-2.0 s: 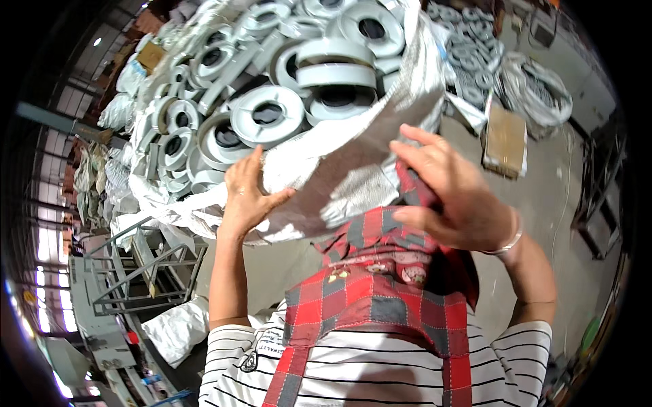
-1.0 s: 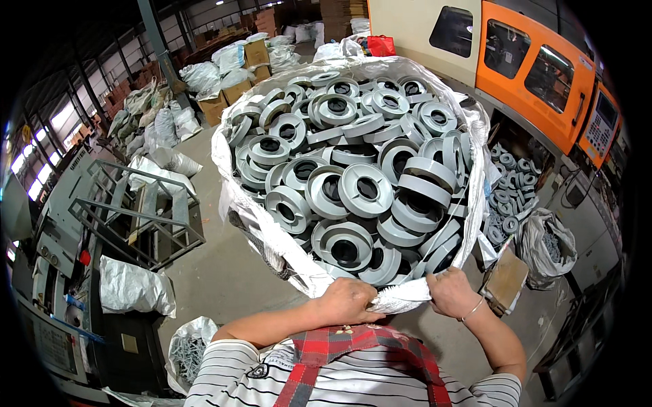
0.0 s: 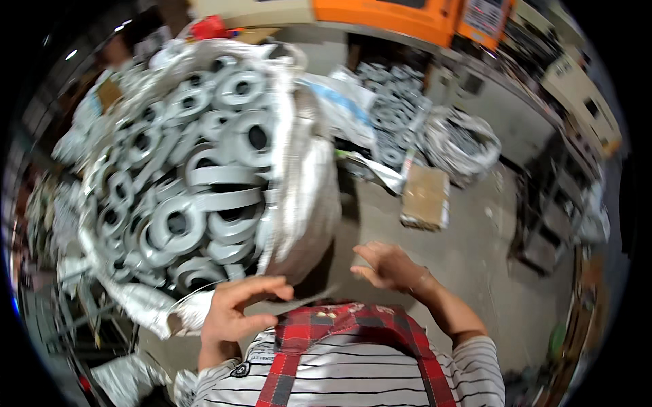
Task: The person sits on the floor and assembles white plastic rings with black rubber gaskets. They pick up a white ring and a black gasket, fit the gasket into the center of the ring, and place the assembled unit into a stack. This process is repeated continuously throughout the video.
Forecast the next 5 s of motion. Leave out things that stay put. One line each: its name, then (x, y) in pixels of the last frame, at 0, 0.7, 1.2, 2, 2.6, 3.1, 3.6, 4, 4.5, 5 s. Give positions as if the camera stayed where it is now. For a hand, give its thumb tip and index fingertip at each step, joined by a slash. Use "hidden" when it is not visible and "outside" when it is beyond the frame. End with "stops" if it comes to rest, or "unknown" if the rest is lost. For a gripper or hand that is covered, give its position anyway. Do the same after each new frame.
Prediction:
left hand: (279, 319)/(280, 281) (404, 162)/(398, 157) (417, 140)/(410, 137) (343, 79)/(335, 74) (352, 116)/(347, 118) (402, 154)/(398, 160) (401, 158)/(397, 164) (376, 152)/(371, 151) (355, 133)/(345, 134) (370, 128)/(370, 130)
right hand: (357, 272)/(359, 254) (445, 272)/(447, 276) (460, 224)/(461, 227) (438, 153)/(441, 156) (417, 112)/(419, 113) (436, 125)/(438, 127) (430, 154)/(425, 154) (412, 164)/(413, 162) (398, 153)/(400, 153) (393, 116)/(396, 106)

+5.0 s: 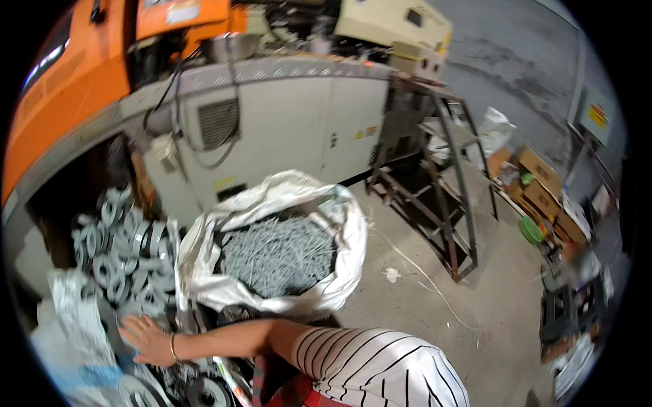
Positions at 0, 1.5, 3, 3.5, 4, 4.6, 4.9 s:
white sack with blue stripe: (76, 361) (76, 378) (88, 402) (97, 395) stops
light grey plastic ring: hidden (154, 397) outside (149, 394) (131, 388) (150, 397) (131, 405)
left hand: outside/(146, 399) (151, 388)/(158, 393) (133, 404)/outside (149, 389)/(158, 393) (118, 395)/(126, 392) (141, 389)/(149, 392) (137, 399)/(141, 404)
right hand: (140, 360)/(126, 327) (76, 320)/(83, 325) (61, 354)/(51, 344) (114, 350)/(98, 342) (128, 340)/(113, 316) (143, 350)/(144, 337) (155, 365)/(137, 342)

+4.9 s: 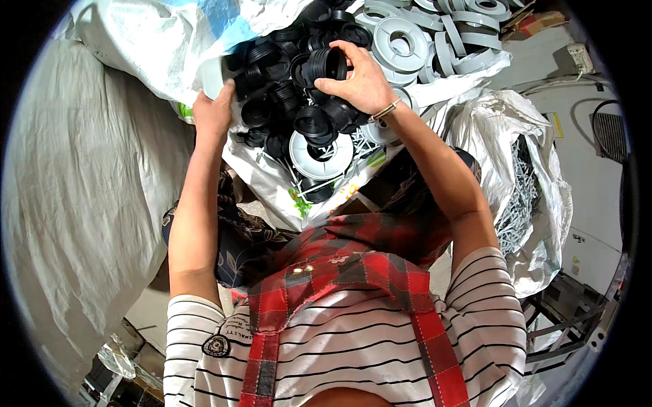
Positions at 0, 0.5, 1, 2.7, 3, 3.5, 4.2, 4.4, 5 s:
light grey plastic ring: (213, 80) (300, 102) (294, 111) (270, 135) stops
light grey plastic ring: (321, 153) (321, 153) (321, 153) (324, 151) (332, 133) (317, 115) (315, 124) (306, 113) (298, 156)
black threaded gasket: (326, 67) (311, 103) (307, 111) (271, 138) stops
black threaded gasket: hidden hidden hidden (352, 62) (363, 58) (330, 113) (327, 125) (321, 111) (309, 135)
left hand: (232, 82)/(226, 89) (277, 92)/(290, 97) (276, 97)/(291, 104) (311, 172)/(321, 157) (331, 133)/(325, 127) (299, 97)/(311, 103) (296, 104)/(306, 111) (297, 102)/(306, 105) (321, 148)/(320, 139)
right hand: (321, 84)/(335, 46) (307, 124)/(308, 81) (313, 132)/(296, 95) (341, 68)/(351, 56) (366, 50)/(360, 50) (335, 134)/(333, 88) (330, 139)/(318, 104) (322, 125)/(338, 122) (404, 82)/(409, 78)

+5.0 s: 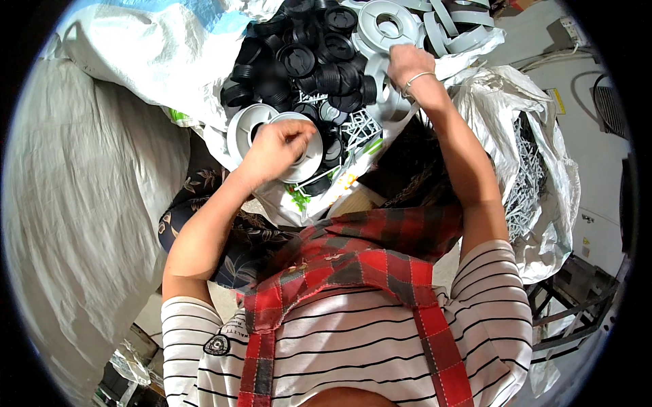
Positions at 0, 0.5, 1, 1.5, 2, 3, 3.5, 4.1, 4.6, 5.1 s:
light grey plastic ring: (388, 88) (269, 65) (237, 88) (281, 89) (283, 96) (291, 141) stops
light grey plastic ring: (388, 26) (388, 26) (388, 26) (388, 26) (388, 26) (319, 32) (260, 81) (292, 96) (278, 70) (312, 129)
black threaded gasket: (294, 126) (288, 146) (288, 146) (288, 146) (288, 146) hidden hidden hidden hidden hidden
black threaded gasket: hidden hidden (321, 91) (298, 84) (301, 96) (303, 144) stops
black threaded gasket: hidden hidden hidden hidden hidden hidden (297, 55) (304, 96) (297, 72) (316, 128)
left hand: (310, 139)/(309, 130) (244, 67)/(260, 66) (250, 81)/(250, 84) (251, 78)/(273, 80) (263, 81)/(281, 89) (265, 83)/(256, 77) (250, 74)/(258, 76) (271, 74)/(287, 84) (295, 93)/(283, 85) (308, 112)/(306, 101)
right hand: (393, 63)/(398, 59) (327, 35)/(338, 38) (328, 79)/(321, 74) (293, 73)/(299, 61) (302, 115)/(295, 73) (354, 4)/(336, 16) (308, 67)/(312, 61) (317, 118)/(293, 73) (312, 62)/(321, 91) (367, 39)/(383, 41)

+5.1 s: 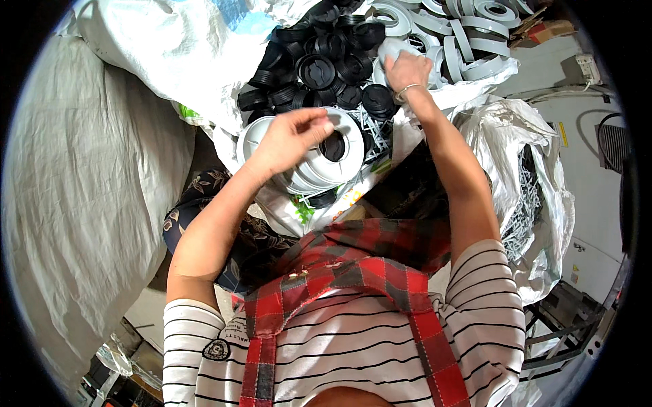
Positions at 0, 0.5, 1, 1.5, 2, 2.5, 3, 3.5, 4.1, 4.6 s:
light grey plastic ring: (405, 63) (254, 74) (296, 79) (317, 94) (318, 105) (305, 79) (346, 139) (371, 146) stops
light grey plastic ring: hidden (399, 77) (399, 77) (399, 77) (399, 77) (399, 77) (399, 77) (408, 81) (372, 57) (312, 78)
black threaded gasket: (316, 72) (313, 71) (312, 78) (331, 94) (332, 106) (323, 77) (351, 135) (377, 145) stops
black threaded gasket: hidden hidden hidden hidden hidden hidden hidden (387, 75) (402, 42) (377, 42)
left hand: (327, 128)/(323, 116) (245, 70)/(247, 71) (277, 70)/(285, 76) (298, 77)/(311, 84) (301, 87)/(312, 92) (301, 82)/(308, 78) (355, 181)/(361, 149) (245, 406)/outside (321, 73)/(317, 77) (296, 58)/(288, 60)
right hand: (387, 57)/(402, 61) (315, 77)/(316, 44) (317, 103)/(304, 54) (353, 114)/(314, 82) (355, 120)/(315, 98) (336, 79)/(346, 90) (372, 111)/(382, 75) (381, 68)/(386, 81) (414, 35)/(375, 32) (367, 43)/(389, 22)

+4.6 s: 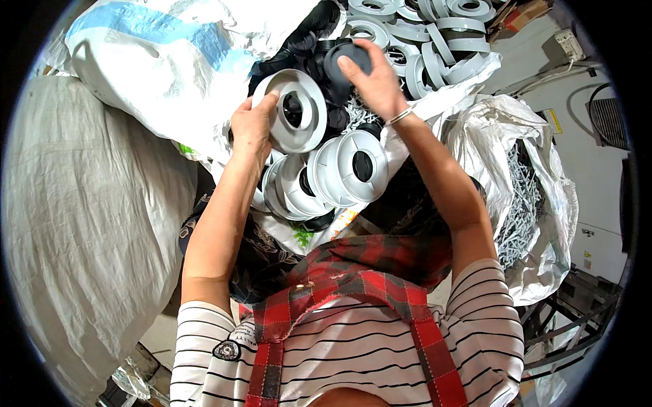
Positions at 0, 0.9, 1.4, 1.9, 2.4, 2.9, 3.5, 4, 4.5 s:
light grey plastic ring: (289, 111) (307, 115) (301, 121) (277, 95) (268, 134) (272, 144) stops
light grey plastic ring: hidden hidden hidden hidden hidden (323, 53) (296, 83) (303, 95) (267, 73)
black threaded gasket: (347, 65) (321, 116) (315, 124) (295, 98) hidden hidden hidden hidden hidden
black threaded gasket: hidden hidden hidden hidden (357, 62) (345, 31) (313, 82) (322, 97) hidden
left hand: (275, 93)/(269, 95) (290, 95)/(302, 102) (294, 108)/(298, 110) (300, 120)/(278, 99) (307, 134)/(288, 109) (309, 83)/(312, 92) (284, 87)/(294, 84) (292, 91)/(303, 92) (294, 109)/(268, 80)
right hand: (337, 68)/(357, 43) (328, 138)/(312, 95) (322, 141)/(314, 101) (322, 109)/(337, 118) (360, 83)/(355, 65) (343, 56)/(357, 59) (315, 98)/(318, 75) (323, 117)/(316, 74) (327, 78)/(333, 87)

